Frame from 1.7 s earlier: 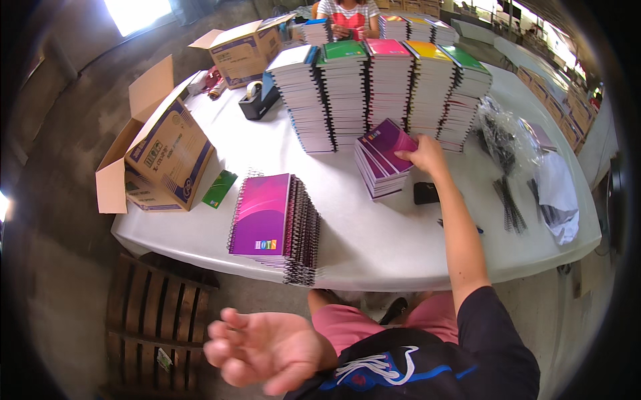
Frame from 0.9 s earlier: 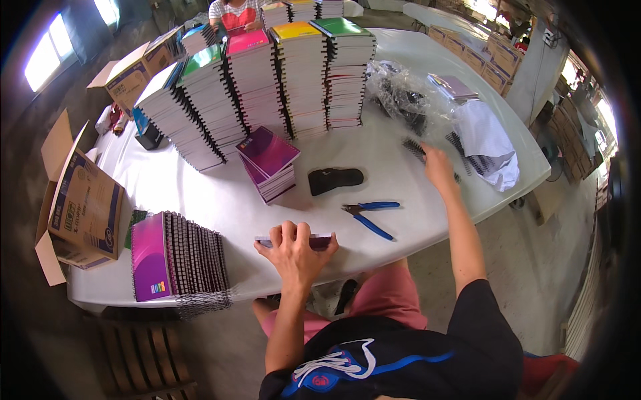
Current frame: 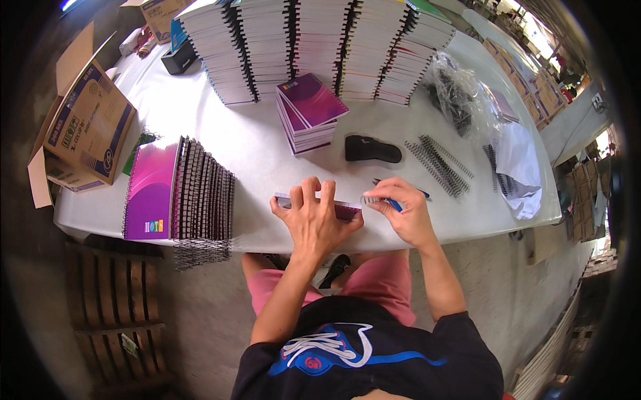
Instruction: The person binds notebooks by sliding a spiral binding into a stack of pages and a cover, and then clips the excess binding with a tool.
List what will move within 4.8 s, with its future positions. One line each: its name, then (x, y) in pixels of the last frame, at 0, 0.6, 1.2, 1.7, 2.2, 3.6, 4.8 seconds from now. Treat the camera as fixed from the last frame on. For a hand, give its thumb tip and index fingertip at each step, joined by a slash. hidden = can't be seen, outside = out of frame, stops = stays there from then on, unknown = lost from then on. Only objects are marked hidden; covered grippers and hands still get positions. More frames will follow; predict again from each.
purple notebook: (330, 208) (336, 209) (335, 213) (335, 212) (327, 209) (324, 188) (307, 188)
black rubber pad: (373, 150) (373, 150) (367, 145) (372, 212) (367, 194) (364, 152) (364, 152)
blue-handled cutting pliers: (398, 198) (398, 198) (398, 198) (398, 198) (398, 198) (411, 196) (394, 203)
black spiral coil: (379, 201) (377, 211) (385, 225) (401, 224) (363, 217) (328, 179) (299, 172)
left hand: (352, 214)/(330, 187) (359, 214)/(330, 183) (357, 221)/(331, 202) (351, 220)/(329, 204) (353, 221)/(318, 197) (317, 198)/(304, 182) (274, 209)/(257, 190)
right hand: (371, 205)/(367, 194) (372, 212)/(363, 197) (383, 156)/(374, 141) (379, 207)/(374, 203) (365, 198)/(360, 196) (396, 220)/(406, 192) (378, 217)/(391, 183)

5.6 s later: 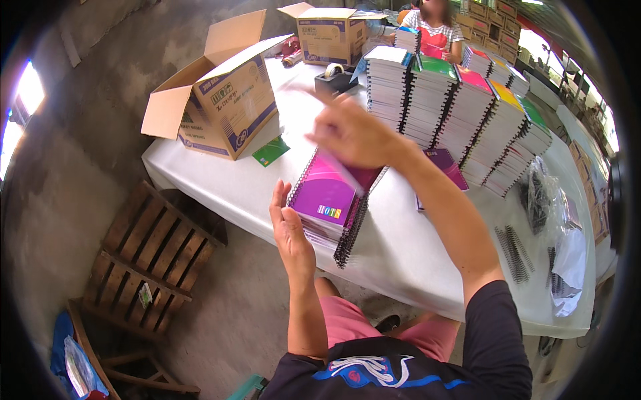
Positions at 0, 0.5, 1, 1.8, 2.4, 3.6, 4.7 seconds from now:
purple notebook: (340, 160) (333, 180) stops
purple notebook: (446, 168) (446, 168) (446, 170) (431, 255) (431, 254) (430, 259) (425, 256)
black rubber pad: (471, 224) (471, 224) (471, 224) (471, 224) (471, 224) (463, 223) (473, 261)
black spiral coil: (365, 188) (310, 172) (310, 172) (310, 172) (310, 172) (310, 172) hidden
black spiral coil: hidden hidden hidden (515, 250) (472, 258) (467, 279) (461, 275)
left hand: (284, 208)/(280, 181) (305, 211)/(287, 180) (236, 265)/(218, 229) (446, 265)/(428, 248) (444, 259)/(431, 245) (443, 270)/(430, 248) (440, 271)/(422, 248)
right hand: (313, 133)/(294, 98) (340, 154)/(339, 128) (454, 173)/(468, 166) (497, 250)/(505, 240) (466, 258)/(463, 247) (470, 235)/(466, 222) (459, 259)/(457, 252)

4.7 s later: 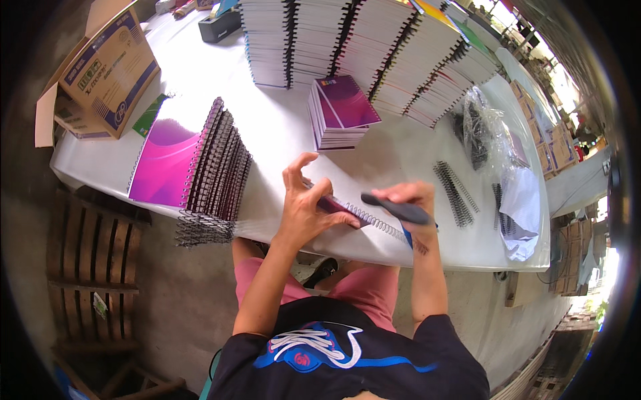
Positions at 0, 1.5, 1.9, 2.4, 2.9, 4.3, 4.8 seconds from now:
purple notebook: (334, 206) (344, 199) (344, 211) (345, 216) (347, 220) (340, 201) (338, 200)
black rubber pad: (398, 209) (376, 157) (422, 213) (356, 196) (357, 198) (373, 171) (373, 171)
blue-handled cutting pliers: (409, 234) (409, 234) (409, 234) (409, 234) (409, 234) (373, 234) (348, 244)
black spiral coil: (385, 226) (352, 188) (362, 207) (375, 226) (360, 220) (343, 194) (340, 196)
left hand: (356, 222)/(327, 198) (346, 200)/(327, 178) (340, 205)/(321, 183) (339, 213)/(313, 187) (340, 218)/(313, 190) (331, 208)/(323, 196) (319, 214)/(322, 201)
right hand: (380, 206)/(374, 198) (376, 189)/(388, 165) (403, 233)/(410, 207) (358, 208)/(351, 190) (357, 204)/(346, 192) (364, 253)/(367, 225) (341, 263)/(337, 237)

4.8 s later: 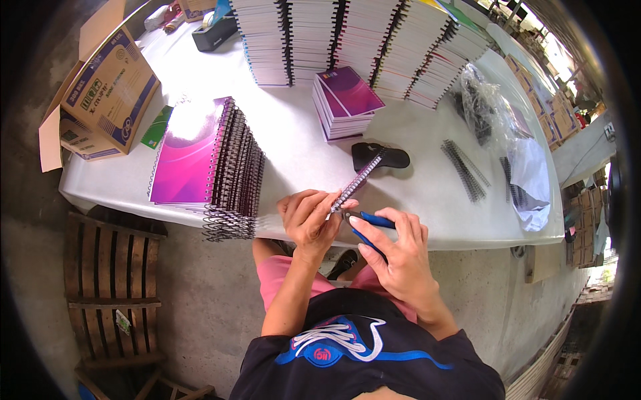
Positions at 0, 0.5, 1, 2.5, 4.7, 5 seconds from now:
purple notebook: (353, 188) (342, 186) (300, 152) (182, 154) stops
purple notebook: (350, 91) (350, 91) hidden (346, 197) (357, 203) (352, 207)
black rubber pad: (382, 156) (382, 156) (382, 156) (382, 156) (381, 155) (395, 208)
blue-handled cutting pliers: (369, 226) (407, 211) (432, 209) stops
black spiral coil: (355, 183) (339, 169) (278, 124) (155, 146) stops
left hand: (336, 203)/(338, 190) (322, 187)/(293, 176) (202, 288)/(136, 271) (378, 202)/(362, 177) (377, 209)/(354, 191) (378, 214)/(351, 194)
right hand: (363, 248)/(357, 222) (399, 226)/(402, 202) (348, 118)/(351, 74) (380, 204)/(375, 184) (398, 167)/(388, 149) (395, 197)/(393, 189)

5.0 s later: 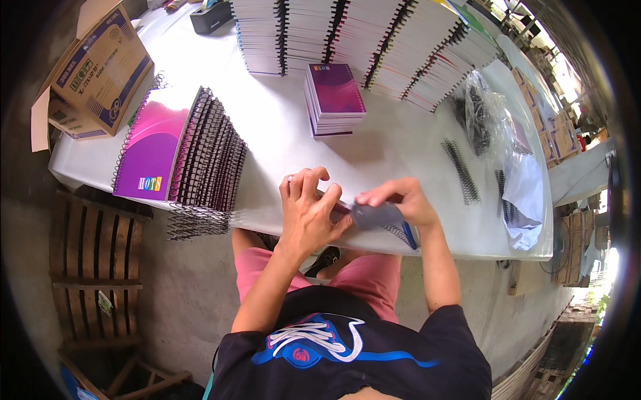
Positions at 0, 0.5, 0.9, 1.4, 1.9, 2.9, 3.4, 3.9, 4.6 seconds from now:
purple notebook: (335, 207) (335, 203) (337, 201) (334, 199) (349, 208) (346, 205) (344, 202) (342, 177) (330, 163)
black rubber pad: (379, 215) (382, 188) (383, 198) (361, 201) (340, 185) (376, 149) (399, 150) stops
blue-handled cutting pliers: (408, 233) (408, 233) (408, 233) (408, 233) (408, 233) (408, 233) (413, 211) (362, 219) (351, 237)
black spiral coil: (394, 230) (382, 224) (384, 225) (383, 222) (376, 213) (357, 201) (357, 190) (352, 172) (344, 163)
left hand: (361, 218)/(334, 195) (357, 220)/(327, 191) (355, 215)/(325, 185) (353, 213)/(309, 167) (350, 211)/(306, 168) (333, 189)/(310, 171) (323, 181)/(322, 176) (326, 189)/(315, 170) (328, 199)/(321, 189)
right hand: (381, 202)/(379, 193) (374, 201)/(368, 193) (374, 202)/(372, 194) (362, 191)/(355, 181) (358, 188)/(350, 178) (392, 170)/(389, 147) (408, 219)/(420, 202) (350, 234)/(354, 204) (353, 240)/(343, 217)

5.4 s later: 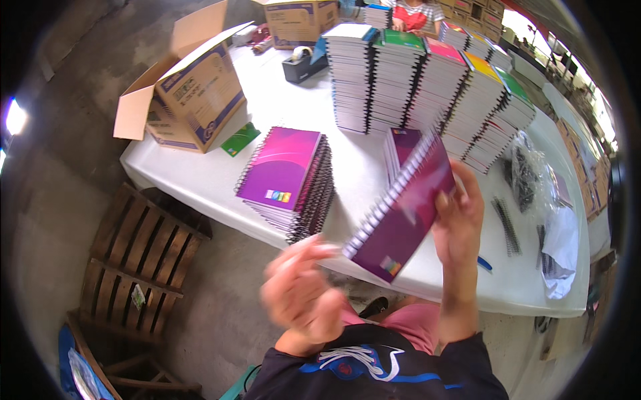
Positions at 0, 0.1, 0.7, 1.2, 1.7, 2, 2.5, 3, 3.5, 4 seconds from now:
purple notebook: (403, 208) (343, 166) (279, 169) (282, 166) stops
purple notebook: (406, 143) (406, 143) (406, 143) (406, 143) (412, 150) (419, 149) (413, 231) (406, 234) (406, 242) (410, 242)
black spiral coil: (395, 190) (315, 148) (250, 156) (257, 154) (254, 155) (254, 155) hidden hidden hidden hidden
black spiral coil: hidden hidden hidden hidden hidden hidden hidden (513, 217) (447, 243) (444, 258)
left hand: (320, 285)/(283, 248) (241, 282)/(190, 246) (257, 206)/(225, 176) (253, 199)/(233, 170) (288, 376)/(256, 344) (412, 241)/(408, 218) (427, 250)/(419, 218) (417, 243)/(407, 225) (424, 249)/(414, 238) (424, 253)/(413, 236)
right hand: (433, 194)/(446, 157) (394, 143)/(397, 107) (272, 133)/(256, 108) (317, 106)/(299, 121) (417, 164)/(432, 161) (422, 159)/(437, 154) (463, 231)/(471, 206) (515, 214)/(514, 193) (444, 246)/(442, 234) (440, 261)/(437, 246)

